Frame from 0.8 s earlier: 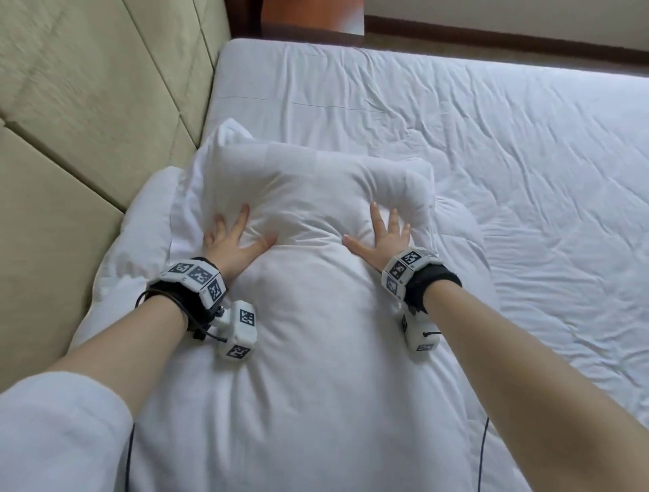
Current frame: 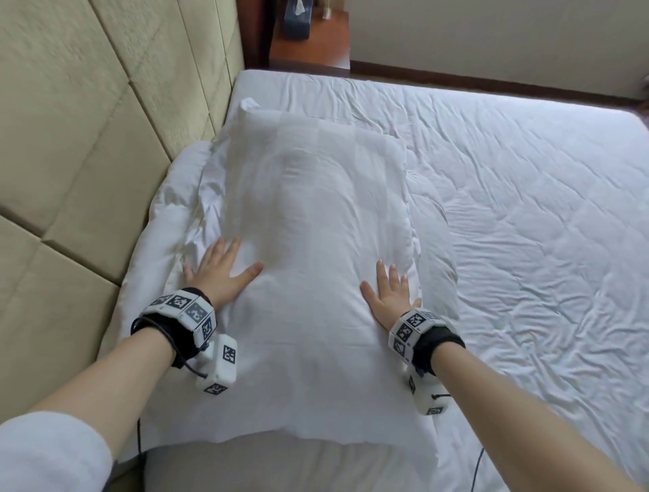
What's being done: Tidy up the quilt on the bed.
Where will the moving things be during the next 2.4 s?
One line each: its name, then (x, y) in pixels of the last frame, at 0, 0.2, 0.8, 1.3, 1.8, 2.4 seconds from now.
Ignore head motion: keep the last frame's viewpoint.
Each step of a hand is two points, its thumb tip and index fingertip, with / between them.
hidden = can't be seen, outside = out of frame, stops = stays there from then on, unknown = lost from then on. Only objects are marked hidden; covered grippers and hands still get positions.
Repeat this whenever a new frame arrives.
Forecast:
left hand: (261, 265)/(236, 238) (256, 276)/(233, 249) (255, 292)/(234, 265) (256, 302)/(235, 276) (288, 254)/(261, 222) (221, 259)/(196, 242)
right hand: (361, 285)/(377, 263) (358, 298)/(377, 273) (361, 318)/(378, 293) (357, 327)/(376, 301) (312, 270)/(330, 227) (402, 284)/(424, 270)

